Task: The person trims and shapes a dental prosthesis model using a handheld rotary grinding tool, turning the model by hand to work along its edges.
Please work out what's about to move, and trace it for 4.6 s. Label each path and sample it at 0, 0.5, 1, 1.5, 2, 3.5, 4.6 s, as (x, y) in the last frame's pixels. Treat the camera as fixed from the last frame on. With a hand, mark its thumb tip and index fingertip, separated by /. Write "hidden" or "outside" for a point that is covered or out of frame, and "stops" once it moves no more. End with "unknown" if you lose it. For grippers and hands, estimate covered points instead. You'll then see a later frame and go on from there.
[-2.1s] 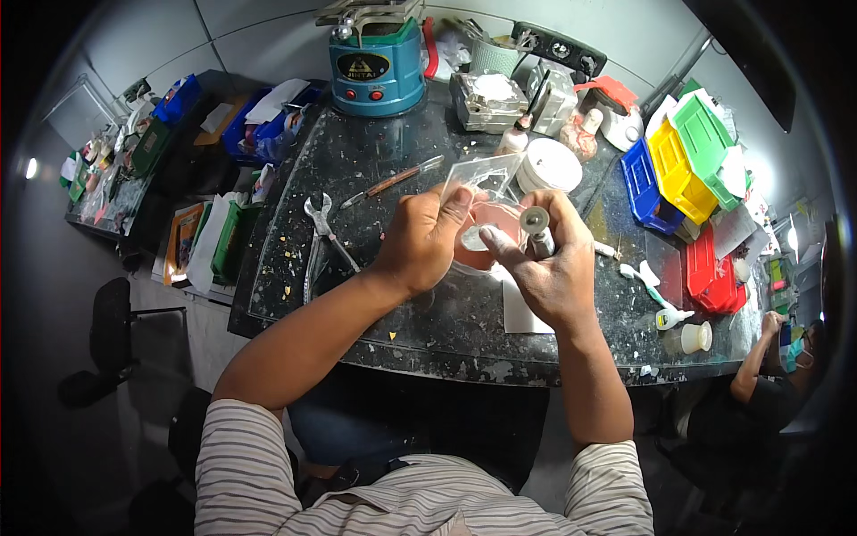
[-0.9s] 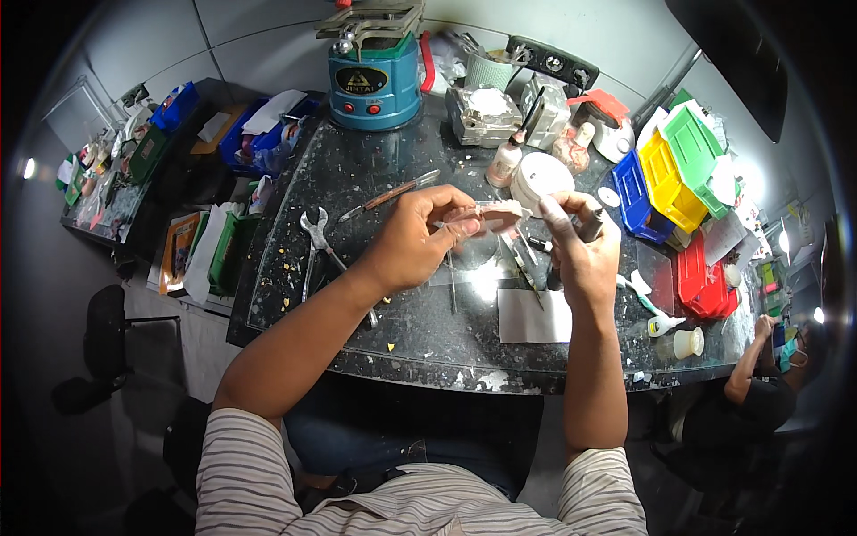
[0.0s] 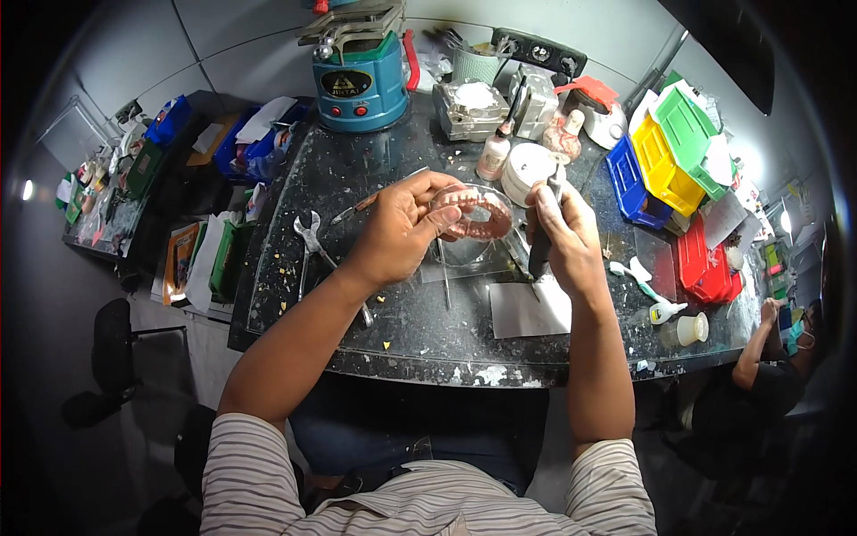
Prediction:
pink dental model with clear plastic cover: (470, 214) (468, 224) (462, 229) (462, 229) (461, 227) (455, 228) (475, 217)
handheld rotary grinding tool: (544, 232) (524, 220) (519, 224) (518, 223) (514, 224) (508, 226) (511, 240)
left hand: (458, 209)/(466, 190) (454, 217)/(460, 204) (458, 221)/(461, 204) (455, 220)/(459, 206) (458, 219)/(461, 206) (449, 220)/(452, 205) (445, 242)/(475, 239)
right hand: (532, 197)/(523, 200) (476, 239)/(516, 231) (474, 231)/(512, 241) (475, 231)/(512, 243) (474, 231)/(513, 246) (469, 239)/(506, 239) (481, 256)/(509, 239)

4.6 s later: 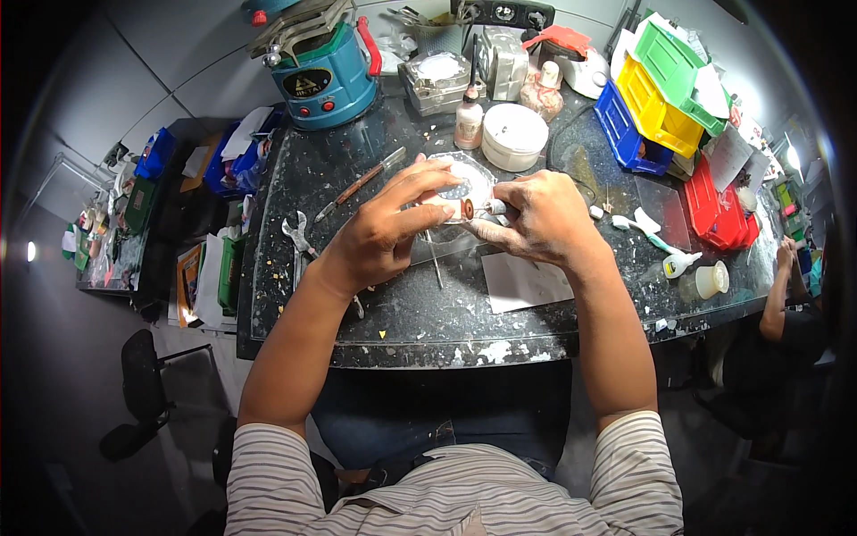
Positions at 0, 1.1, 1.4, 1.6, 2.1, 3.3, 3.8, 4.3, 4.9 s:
pink dental model with clear plastic cover: (453, 190) (452, 191) (451, 193) (451, 193) (448, 203) (449, 191) (456, 200) (452, 212) (452, 212)
handheld rotary grinding tool: (501, 208) (500, 209) (501, 203) (500, 204) (504, 191) (523, 188) (531, 191) (510, 187) (506, 189)
left hand: (428, 220)/(456, 213) (429, 219)/(451, 205) (437, 217)/(444, 204) (435, 214)/(445, 200) (433, 192)/(432, 181) (418, 179)/(431, 153) (444, 198)/(428, 172) (440, 191)/(439, 203) unknown
right hand: (470, 229)/(500, 207) (470, 226)/(501, 211) (471, 221)/(500, 206) (470, 222)/(500, 208) (464, 211)/(507, 206) (467, 224)/(476, 170) (485, 201)/(482, 195) (460, 206)/(502, 210) (458, 202)/(498, 214)

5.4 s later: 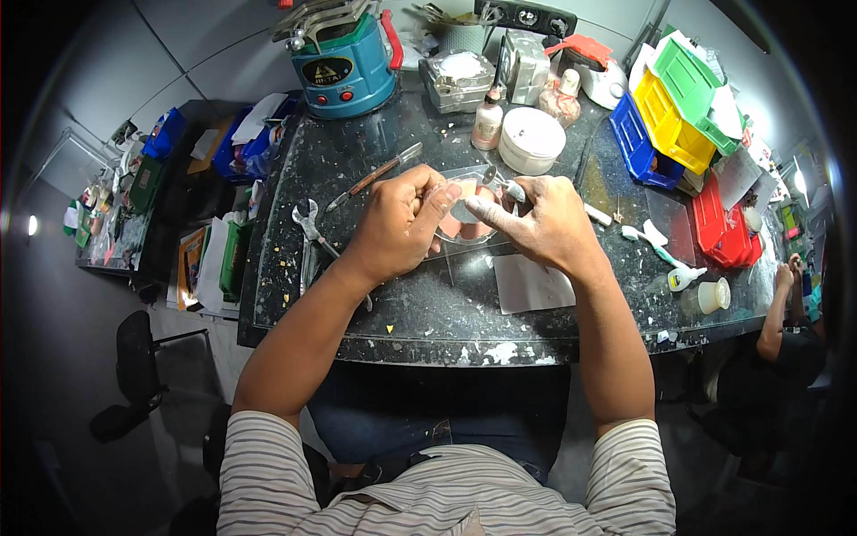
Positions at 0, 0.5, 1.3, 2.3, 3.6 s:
pink dental model with clear plastic cover: (465, 210) (463, 211) (463, 210) (470, 193) (463, 194)
left hand: (456, 189)/(451, 201) (456, 189)/(452, 201) (454, 188)/(449, 204) (428, 191)/(452, 177) (424, 193)/(450, 182)
right hand: (474, 202)/(511, 220) (472, 202)/(509, 220) (470, 205)/(509, 222) (485, 215)/(510, 175) (480, 224)/(510, 194)

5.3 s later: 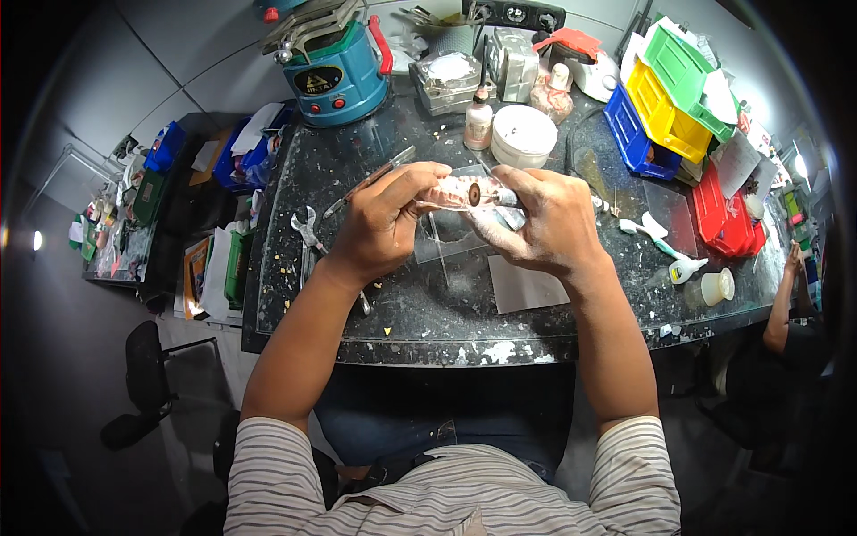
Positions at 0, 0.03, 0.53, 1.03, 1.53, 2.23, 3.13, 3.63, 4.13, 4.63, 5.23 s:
pink dental model with clear plastic cover: (455, 193) (455, 193) (457, 193) (456, 196) (456, 197) (457, 196) (465, 183) (474, 222) (464, 212) (462, 208) (451, 192)
handheld rotary grinding tool: (510, 197) (511, 197) (509, 202) (505, 205) (505, 206) (509, 204) (546, 178) (525, 185) (521, 193) (525, 184) (519, 202)
left hand: (426, 191)/(441, 179) (425, 191)/(440, 179) (412, 192)/(437, 179) (410, 199)/(439, 181) (422, 191)/(438, 182) (421, 193)/(438, 182) (432, 208)/(445, 146) (462, 227)/(464, 224) (463, 236)/(450, 170) (464, 233)/(465, 167) (431, 186)/(435, 159)
right hand: (472, 217)/(503, 191) (472, 216)/(504, 190) (472, 223)/(506, 197) (471, 227)/(508, 204) (471, 229)/(507, 206) (480, 225)/(507, 200) (502, 175)/(513, 173) (494, 198)/(493, 168) (506, 217)/(496, 190) (490, 200)/(512, 200) (481, 220)/(500, 218)

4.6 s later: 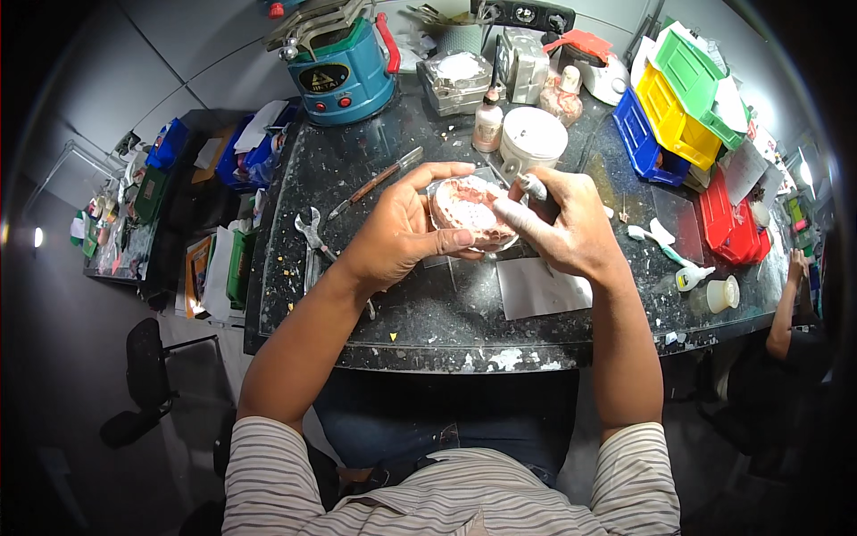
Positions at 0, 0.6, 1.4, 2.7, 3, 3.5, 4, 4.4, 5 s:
pink dental model with clear plastic cover: (471, 212) (460, 195) (429, 263) (428, 268) stops
handheld rotary grinding tool: (536, 189) (529, 206) (493, 253) (484, 261) stops
left hand: (474, 239)/(474, 170) (440, 189)/(444, 161) (428, 165)/(465, 246) (439, 176)/(462, 252) (440, 180)/(462, 255) (444, 181)/(461, 256) (452, 188)/(459, 258) stops
right hand: (500, 205)/(521, 204) (490, 225)/(509, 223) (479, 269)/(490, 242) (472, 277)/(482, 251) (471, 277)/(480, 252) stops

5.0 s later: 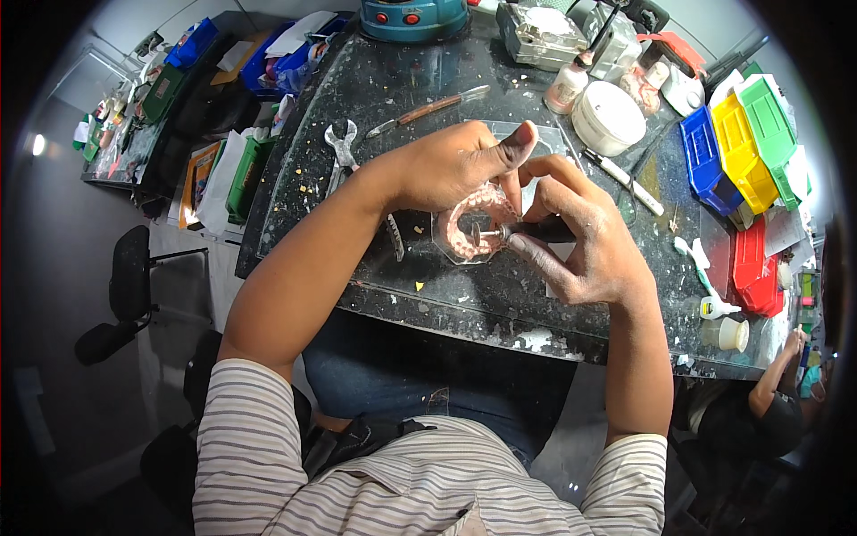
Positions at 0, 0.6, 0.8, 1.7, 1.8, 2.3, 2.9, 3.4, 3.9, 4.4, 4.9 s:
pink dental model with clear plastic cover: (477, 221) (476, 221) (476, 221) (474, 217) (473, 216) (474, 214) (474, 205) (471, 184) (473, 181) stops
handheld rotary grinding tool: (541, 230) (541, 232) (541, 232) (543, 233) (543, 232) (547, 231) (550, 231) (567, 222) (561, 220) (559, 220) (595, 187)
left hand: (537, 139)/(509, 215) (537, 139)/(509, 214) (536, 136)/(508, 214) (527, 125)/(509, 210) (528, 123)/(509, 211) (525, 119)/(510, 205) (510, 101)/(505, 191) (478, 64)/(511, 163) (464, 62)/(510, 153) (464, 62)/(512, 154) (478, 66)/(517, 162)
right hand: (521, 245)/(533, 216) (521, 247)/(535, 217) (521, 248)/(536, 219) (523, 249)/(539, 222) (523, 248)/(539, 222) (524, 248)/(539, 223) (526, 248)/(547, 227) (540, 237)/(563, 217) (531, 230)/(555, 215) (530, 232)/(554, 215) (554, 180)/(573, 173)

